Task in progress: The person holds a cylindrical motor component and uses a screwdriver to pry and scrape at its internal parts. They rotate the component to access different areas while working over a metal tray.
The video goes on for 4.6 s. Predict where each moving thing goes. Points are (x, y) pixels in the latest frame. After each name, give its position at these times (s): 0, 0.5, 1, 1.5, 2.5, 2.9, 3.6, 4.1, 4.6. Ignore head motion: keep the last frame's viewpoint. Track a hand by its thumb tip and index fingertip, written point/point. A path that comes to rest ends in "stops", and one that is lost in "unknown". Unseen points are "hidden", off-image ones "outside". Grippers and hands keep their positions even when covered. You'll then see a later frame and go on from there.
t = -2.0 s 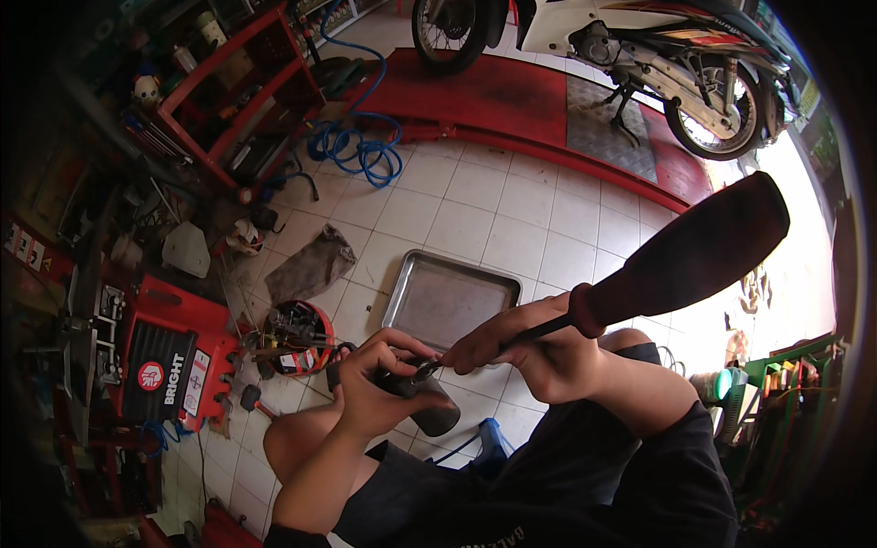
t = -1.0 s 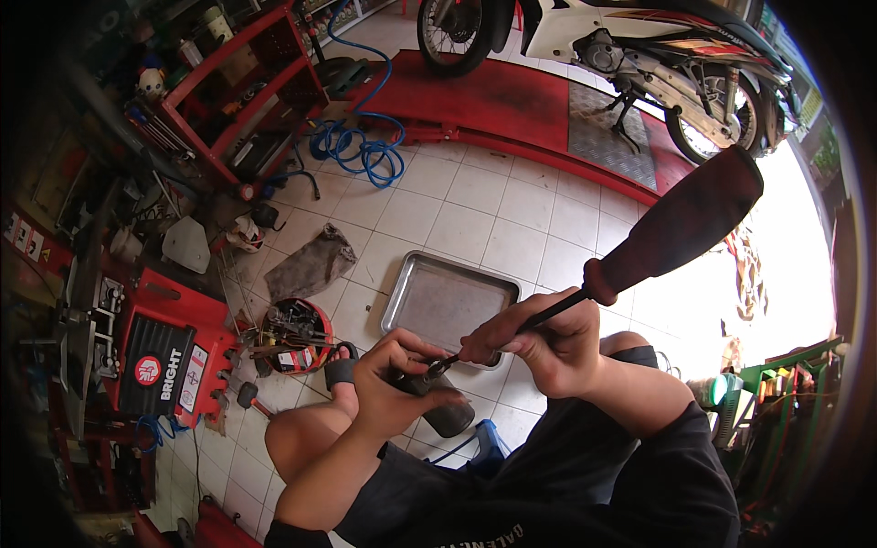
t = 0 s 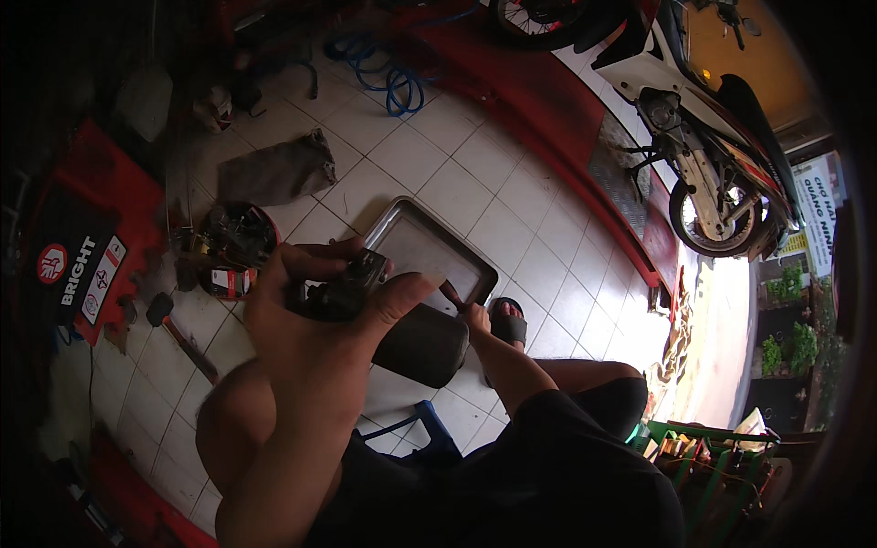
red-handled screwdriver: (456, 299) (468, 272) (482, 236) (607, 300) (560, 293) (562, 287) (562, 291) (559, 284) (590, 270)
dark cylindrical motor component: (391, 329) (404, 316) (452, 351) (476, 346) (474, 315) (470, 318) (468, 320) (480, 332) (486, 351)
left hand: (415, 283)/(338, 261) (448, 298)/(367, 262) (506, 351)/(438, 296) (519, 348)/(477, 321) (496, 310)/(480, 304) (494, 309)/(477, 308) (488, 316)/(475, 311) (491, 323)/(484, 322) (518, 336)/(484, 320)
right hand: (458, 315)/(460, 310) (443, 305)/(445, 302) (473, 263)/(473, 258) (539, 324)/(524, 306) (515, 308)/(499, 290) (509, 314)/(497, 295) (509, 321)/(498, 303) (499, 328)/(500, 299) (543, 310)/(536, 280)

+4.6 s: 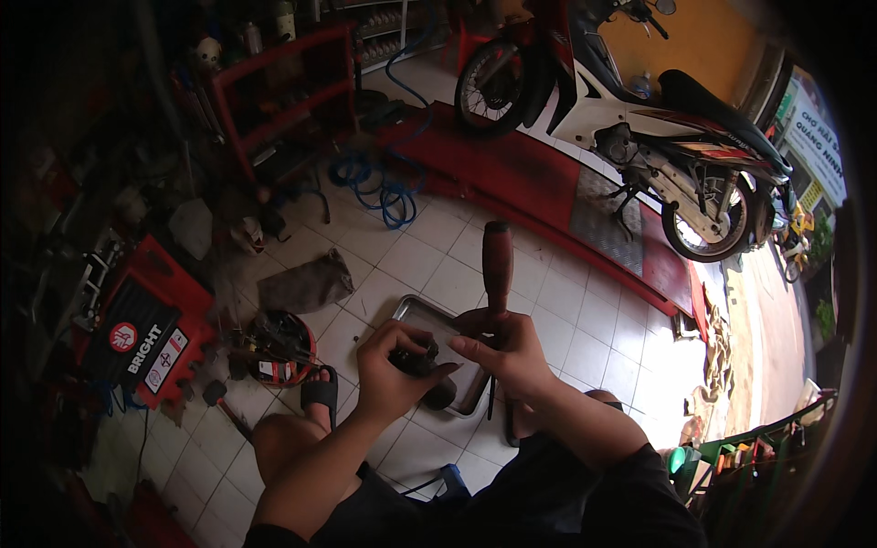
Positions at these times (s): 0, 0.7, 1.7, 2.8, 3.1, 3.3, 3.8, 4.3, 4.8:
red-handled screwdriver: (497, 308) (557, 246) (600, 286) (608, 296) (604, 298) (605, 301) (589, 338) (596, 307) (597, 293)
dark cylindrical motor component: (426, 375) (422, 385) (429, 394) stops
left hand: (451, 364)/(419, 353) (445, 373)/(409, 355) (458, 387)/(427, 364) (455, 383)/(422, 362) (454, 383)/(422, 363) (456, 384)/(423, 364) (455, 381)/(426, 366) (461, 385)/(429, 368) (462, 385)/(428, 367)
right hand: (457, 341)/(461, 325) (543, 278)/(531, 262) (541, 323)/(531, 331) (556, 322)/(550, 316) (550, 326)/(541, 322) (548, 332)/(540, 328) (517, 364)/(519, 354) (520, 339)/(529, 322) (522, 337)/(528, 318)

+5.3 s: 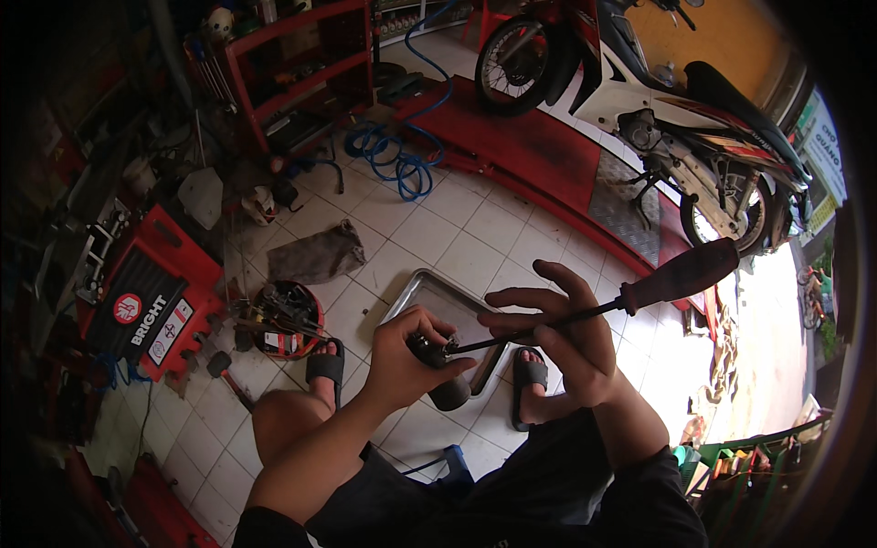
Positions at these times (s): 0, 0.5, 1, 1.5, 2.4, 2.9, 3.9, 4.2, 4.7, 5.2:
red-handled screwdriver: (628, 299) (619, 281) (620, 288) (624, 295) (636, 308) (631, 291) (568, 264) (563, 267) (612, 315) (638, 345)
dark cylindrical motor component: (440, 374) (449, 377) (449, 377) (447, 379) (440, 384) (435, 382) (398, 343) (397, 364) (407, 374) (418, 366)
left hand: (473, 366)/(438, 345) (483, 370)/(450, 348) (482, 370)/(449, 347) (479, 370)/(446, 351) (473, 372)/(442, 355) (469, 369)/(434, 353) (412, 322)/(373, 306) (414, 354)/(373, 327) (437, 371)/(398, 346) (449, 360)/(412, 339)
right hand: (533, 323)/(534, 275) (538, 333)/(523, 281) (525, 334)/(517, 302) (533, 334)/(514, 329) (528, 343)/(511, 345) (525, 340)/(512, 336) (554, 265)/(530, 258) (565, 284)/(528, 267) (568, 317)/(539, 322) (590, 363)/(583, 364)

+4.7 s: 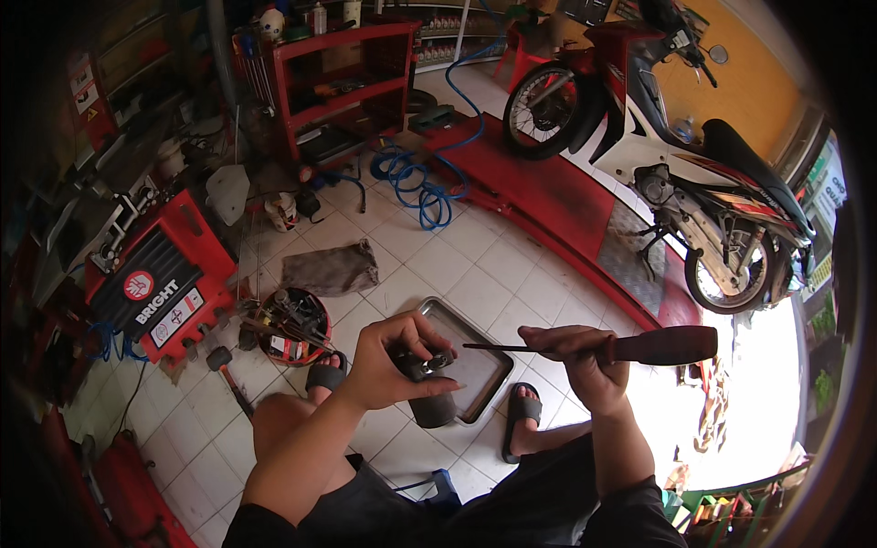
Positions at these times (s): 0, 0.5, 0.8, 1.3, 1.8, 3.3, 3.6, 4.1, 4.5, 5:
red-handled screwdriver: (614, 349) (634, 375) (634, 381) (633, 380) (632, 390) (486, 377) (458, 393) (540, 328) (543, 324) (484, 377)
dark cylindrical motor component: (426, 388) (435, 382) (439, 383) (439, 381) (442, 395) (427, 331) (428, 336) (483, 342) (483, 321) (459, 377)
left hand: (453, 388)/(421, 361) (464, 380)/(433, 356) (470, 382)/(439, 359) (470, 381)/(438, 359) (476, 396)/(452, 373) (424, 294)/(409, 298) (429, 300)/(414, 301) (375, 275)/(404, 295) (429, 319)/(417, 325) (406, 347)/(383, 334)
right hand: (576, 349)/(551, 351) (592, 389)/(587, 388) (584, 390)/(582, 397) (586, 387)/(580, 398) (576, 406)/(569, 409) (452, 377)/(481, 318) (440, 379)/(459, 322) (531, 337)/(494, 325) (522, 312)/(503, 318) (461, 371)/(471, 384)

